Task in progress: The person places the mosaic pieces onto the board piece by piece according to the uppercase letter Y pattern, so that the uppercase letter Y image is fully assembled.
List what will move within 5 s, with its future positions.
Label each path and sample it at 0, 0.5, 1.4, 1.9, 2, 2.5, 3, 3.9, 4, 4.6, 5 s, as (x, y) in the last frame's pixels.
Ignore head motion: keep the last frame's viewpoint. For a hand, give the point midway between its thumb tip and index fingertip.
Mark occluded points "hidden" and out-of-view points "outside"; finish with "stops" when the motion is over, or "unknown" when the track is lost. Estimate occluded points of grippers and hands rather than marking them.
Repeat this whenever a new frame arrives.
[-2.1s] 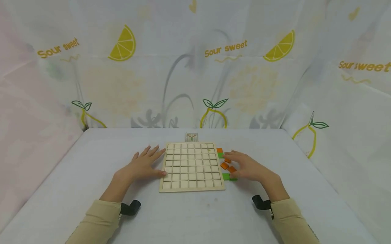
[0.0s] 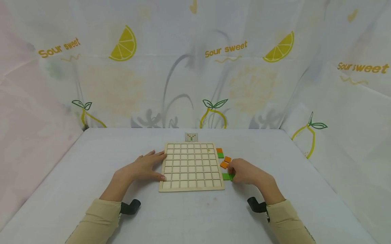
green square tile: (232, 177) (231, 177) (243, 192) (240, 187) (239, 187) (236, 182) (234, 180) (231, 170) (230, 169) (227, 166) (224, 165)
right hand: (230, 178) (229, 178) (235, 189) (233, 185) (233, 185) (236, 184) (233, 181) (228, 171) (228, 171) (223, 168) (220, 167)

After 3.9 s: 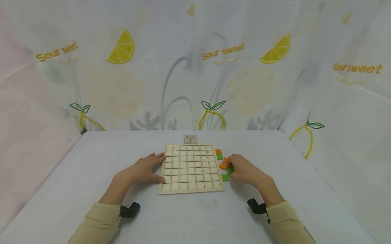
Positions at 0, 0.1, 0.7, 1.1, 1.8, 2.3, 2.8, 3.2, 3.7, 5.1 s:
green square tile: (230, 171) (229, 170) (226, 167) (223, 166) (218, 164) (212, 163) (206, 165) (202, 165) (195, 170) (191, 178)
right hand: (228, 172) (227, 172) (222, 169) (219, 168) (215, 165) (209, 165) (204, 167) (198, 168) (192, 172) (188, 181)

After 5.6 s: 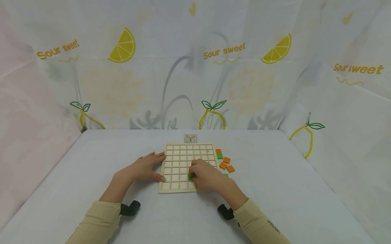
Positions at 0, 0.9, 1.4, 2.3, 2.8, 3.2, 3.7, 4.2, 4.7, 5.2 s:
right hand: (189, 180) (194, 177) (197, 176) (210, 170) (214, 171) (219, 176) (224, 177) (223, 176) (223, 178) (223, 180)

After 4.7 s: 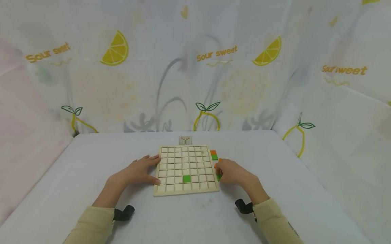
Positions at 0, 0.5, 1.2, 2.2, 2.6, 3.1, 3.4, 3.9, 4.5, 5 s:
green square tile: (219, 178) (219, 177) (219, 175) (211, 169) (206, 167) (199, 168) (196, 169) (191, 170) (188, 171) (187, 171)
right hand: (218, 179) (218, 181) (217, 178) (209, 171) (205, 169) (197, 170) (194, 171) (189, 171) (185, 172) (184, 172)

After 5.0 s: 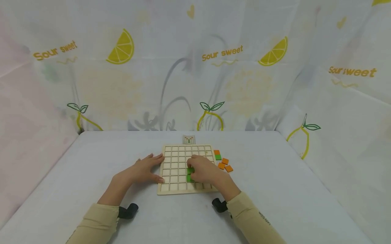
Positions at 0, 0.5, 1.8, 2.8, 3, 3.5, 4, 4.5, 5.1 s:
right hand: (187, 172) (186, 173) (196, 169) (208, 163) (210, 161) (214, 160) stops

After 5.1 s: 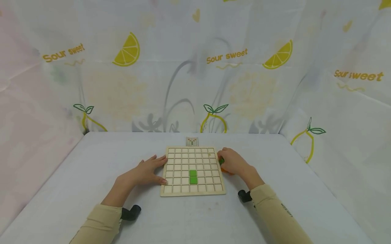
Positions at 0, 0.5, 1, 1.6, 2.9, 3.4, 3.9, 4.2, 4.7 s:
green square tile: (221, 160) (222, 160) (218, 160) (210, 162) (198, 165) (194, 166) stops
right hand: (218, 163) (219, 164) (215, 163) (209, 165) (195, 167) (191, 168) stops

